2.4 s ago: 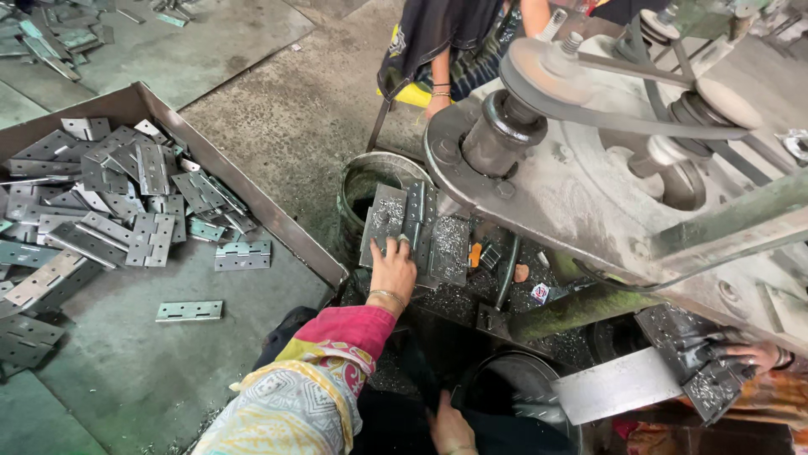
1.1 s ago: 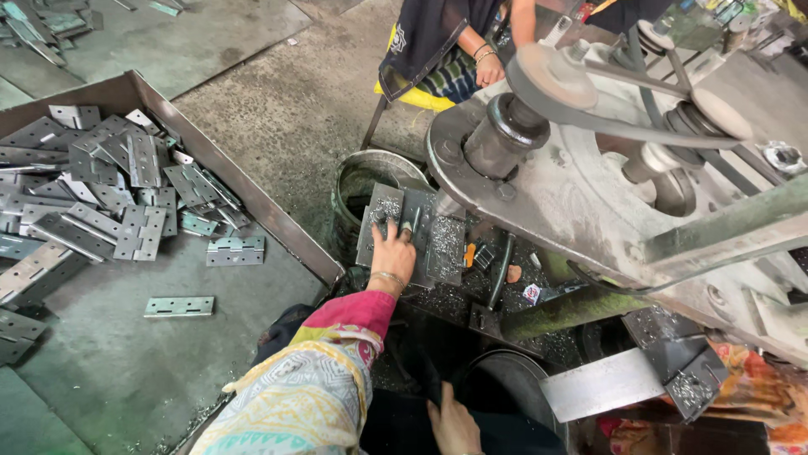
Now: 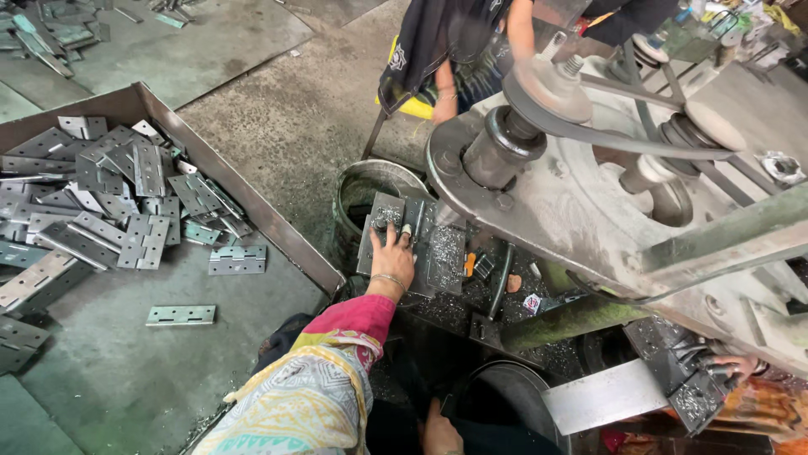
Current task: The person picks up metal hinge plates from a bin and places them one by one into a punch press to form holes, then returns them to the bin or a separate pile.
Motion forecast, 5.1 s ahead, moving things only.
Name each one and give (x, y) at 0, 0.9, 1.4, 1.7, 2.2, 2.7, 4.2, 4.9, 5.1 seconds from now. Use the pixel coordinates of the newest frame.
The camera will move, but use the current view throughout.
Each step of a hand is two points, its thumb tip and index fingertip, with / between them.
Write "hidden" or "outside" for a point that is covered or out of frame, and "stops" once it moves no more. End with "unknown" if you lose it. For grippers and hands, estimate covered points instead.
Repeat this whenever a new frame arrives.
steel butt hinge: (418, 224) (412, 261) (443, 274) (425, 267) (411, 251) (409, 246) (412, 223) (417, 220) (417, 220)
steel butt hinge: (181, 315) (181, 315) (181, 315) (181, 315) (181, 315) (181, 315) (181, 315) (181, 315) (203, 316)
black press lever handle: (422, 383) (424, 373) hidden hidden hidden (409, 379) (411, 385) (434, 363) (434, 363)
left hand: (413, 256)/(405, 244) (409, 289)/(409, 277) (415, 268)/(418, 260) (402, 262)/(395, 245) (409, 282)/(406, 276) (403, 277)/(400, 270) (411, 261)/(402, 251) (221, 298)/(222, 286) (206, 326)/(217, 304)
right hand: (419, 416)/(439, 393) (430, 404)/(448, 384) (457, 301)/(458, 295) (444, 288)/(452, 281) (432, 348)/(441, 327) (415, 406)/(435, 397) (402, 419)/(423, 398) (444, 395)/(461, 378) (445, 399)/(456, 382)

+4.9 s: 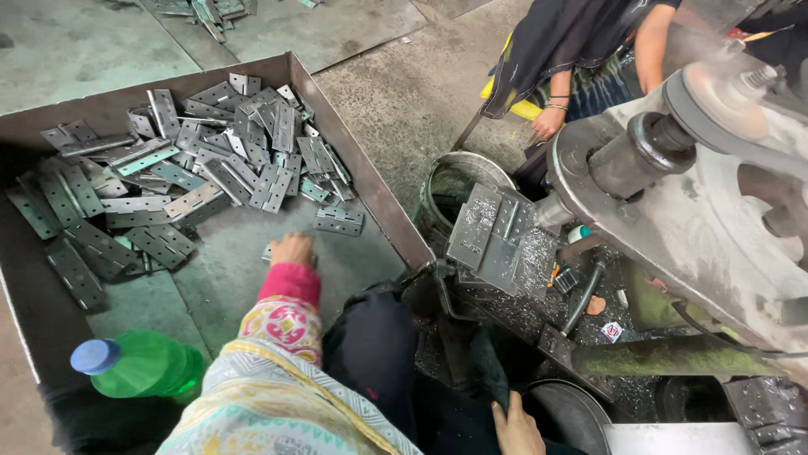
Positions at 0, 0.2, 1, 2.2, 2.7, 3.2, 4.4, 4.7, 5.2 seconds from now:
steel butt hinge: (510, 220) (510, 220) (510, 220) (510, 204) (516, 197) hidden hidden hidden hidden
steel butt hinge: (280, 254) (299, 267) (496, 248) (502, 242) (506, 236) (507, 231) (497, 260) (500, 264) (529, 292)
black press lever handle: (490, 367) (491, 367) (476, 367) (460, 366) (465, 377) (463, 380) (480, 366) (480, 367) hidden
left hand: (307, 254)/(310, 244) (290, 276)/(303, 259) (481, 252)/(481, 233) (486, 269)/(480, 258) (486, 257)/(485, 247) (488, 255)/(486, 243) (472, 298)/(471, 288) (480, 290)/(482, 279) (510, 272)/(509, 264)
right hand: (495, 401)/(515, 390) (496, 405)/(509, 392) (479, 402)/(495, 392) (461, 404)/(480, 396) (460, 406)/(482, 396) (453, 410)/(481, 395) (485, 401)/(499, 393) (485, 403)/(502, 393) (528, 314)/(539, 300)

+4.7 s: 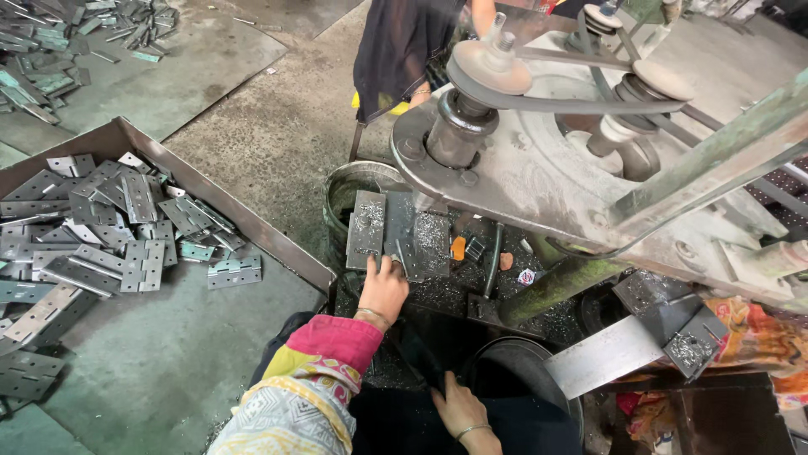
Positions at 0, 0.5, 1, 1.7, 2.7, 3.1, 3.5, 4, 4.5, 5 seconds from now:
steel butt hinge: (401, 258) (436, 274) (398, 252) (396, 236) (399, 223) (398, 217) stops
steel butt hinge: (234, 272) (234, 272) (234, 272) (234, 272) (234, 272) (234, 272) (234, 272) (242, 264) (263, 324) (259, 322)
black press lever handle: (423, 358) hidden hidden (413, 363) (417, 373) (424, 366) (426, 374) (435, 359) (436, 355) (427, 358)
left hand: (394, 287)/(394, 276) (413, 261)/(412, 254) (398, 282)/(392, 262) (394, 268)/(391, 261) (395, 246)/(393, 242) (401, 252)/(394, 248) (398, 247)/(387, 238) (253, 280)/(250, 273) (267, 335)/(260, 323) (262, 324)/(247, 300)
right hand: (435, 389)/(451, 373) (443, 293)/(451, 277) (414, 301)/(410, 271) (422, 397)/(440, 377) (413, 405)/(435, 380) (433, 403)/(449, 373) (425, 402)/(444, 374) (443, 382)/(446, 363) (445, 387)/(454, 364) (436, 391)/(450, 367)

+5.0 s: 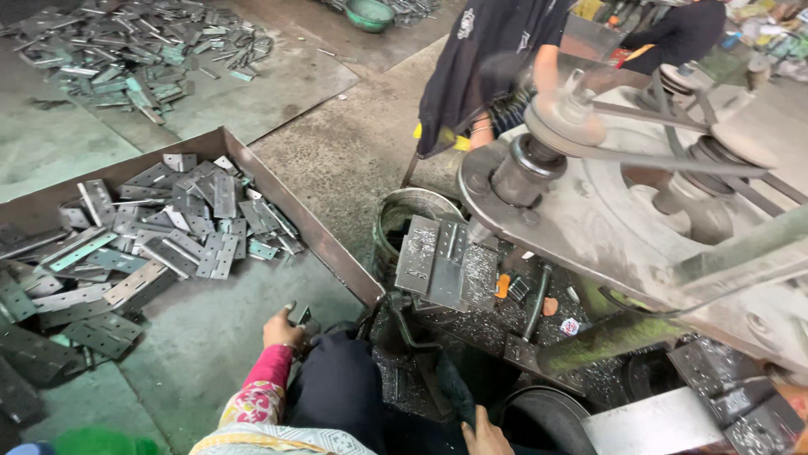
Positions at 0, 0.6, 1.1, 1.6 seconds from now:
steel butt hinge: (451, 241) (451, 241) (450, 228) (448, 225)
steel butt hinge: (303, 321) (442, 274) (442, 261) (437, 260)
left hand: (304, 324)/(294, 299) (443, 314)/(446, 302) (435, 286)/(432, 283) (436, 292)/(435, 289)
right hand: (461, 421)/(478, 399) (459, 428)/(476, 407) (454, 431)/(472, 413) (463, 429)/(478, 420)

